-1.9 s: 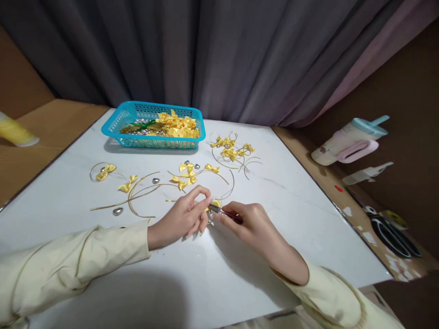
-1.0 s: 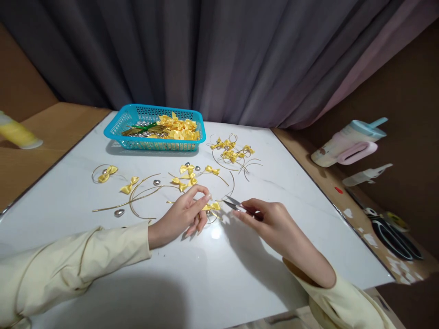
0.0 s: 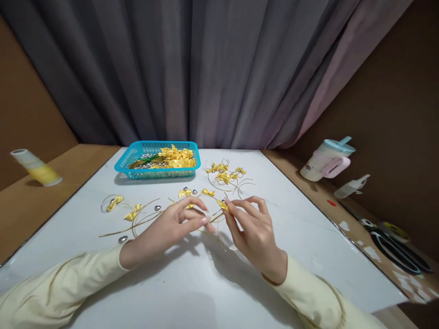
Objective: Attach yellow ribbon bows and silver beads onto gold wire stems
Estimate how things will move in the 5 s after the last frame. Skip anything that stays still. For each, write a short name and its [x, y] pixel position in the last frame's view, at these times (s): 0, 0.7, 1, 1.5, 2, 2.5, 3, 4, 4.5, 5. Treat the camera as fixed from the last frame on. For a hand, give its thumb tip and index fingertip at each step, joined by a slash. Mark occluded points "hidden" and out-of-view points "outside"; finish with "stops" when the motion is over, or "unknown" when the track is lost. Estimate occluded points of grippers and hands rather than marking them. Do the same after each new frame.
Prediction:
yellow ribbon bow with silver bead: [222, 207] [209, 222] [211, 220] [207, 221] [202, 206] [221, 176] [216, 170] hidden hidden hidden
thin gold wire: hidden hidden hidden hidden hidden [220, 245] [220, 245] [214, 237] [232, 218] [230, 207]
left hand: [212, 221]/[208, 214] [211, 224]/[209, 231] [210, 223]/[206, 233] [208, 226]/[210, 228] [205, 210]/[207, 215] [201, 225]/[207, 208] [212, 277]/[216, 263] [206, 231]/[215, 226] [228, 207]/[221, 217] [216, 169]/[214, 179]
right hand: [227, 211]/[221, 205] [217, 229]/[208, 221] [221, 216]/[214, 215] [217, 221]/[210, 214] [218, 224]/[211, 226] [223, 182]/[221, 184] [217, 172]/[216, 172] [214, 222]/[218, 222] [222, 204]/[225, 208] [216, 182]/[213, 191]

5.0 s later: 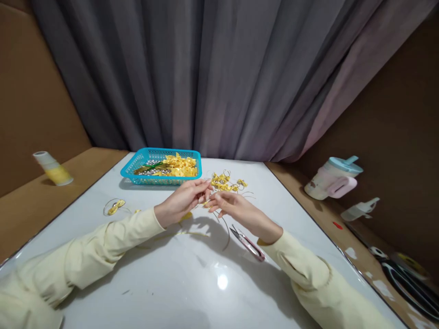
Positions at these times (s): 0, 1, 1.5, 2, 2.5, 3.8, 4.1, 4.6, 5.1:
thin gold wire: [224, 222] [225, 223] [222, 216] [220, 215] [221, 217] [221, 217] [222, 226] [222, 234] [221, 237]
left hand: [214, 182]/[210, 192] [219, 206]/[208, 217] [207, 184]/[209, 193] [207, 195]/[212, 203] [211, 192]/[211, 202] [208, 187]/[205, 199] [209, 182]/[197, 196] stops
right hand: [212, 195]/[209, 204] [218, 209]/[218, 220] [212, 192]/[210, 201] [218, 193]/[217, 205] [206, 199]/[200, 202] [209, 194]/[200, 201] [209, 194]/[203, 194] stops

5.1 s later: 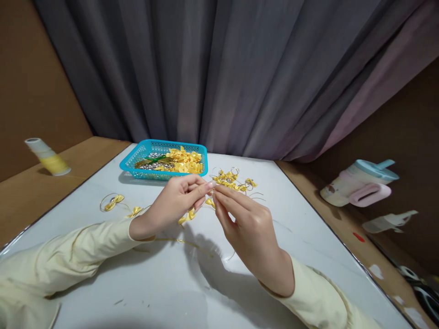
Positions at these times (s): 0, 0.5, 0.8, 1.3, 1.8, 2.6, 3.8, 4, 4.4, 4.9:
thin gold wire: [232, 254] [230, 255] [230, 255] [234, 250] [233, 250] [235, 244] [232, 247] [232, 250] [233, 242] [231, 233]
left hand: [216, 183]/[204, 199] [214, 184]/[203, 200] [214, 184]/[202, 201] [213, 191]/[213, 189] [202, 206]/[216, 198] [207, 201]/[212, 205] [214, 200]/[207, 222] [214, 202]/[207, 221] [215, 198]/[213, 208] [217, 199]/[210, 213]
right hand: [217, 200]/[209, 194] [216, 198]/[208, 192] [217, 201]/[207, 194] [221, 199]/[211, 199] [220, 201]/[209, 201] [220, 203]/[213, 207] [229, 205]/[217, 209] [230, 207]/[218, 210] [232, 201]/[223, 205] [215, 215]/[216, 197]

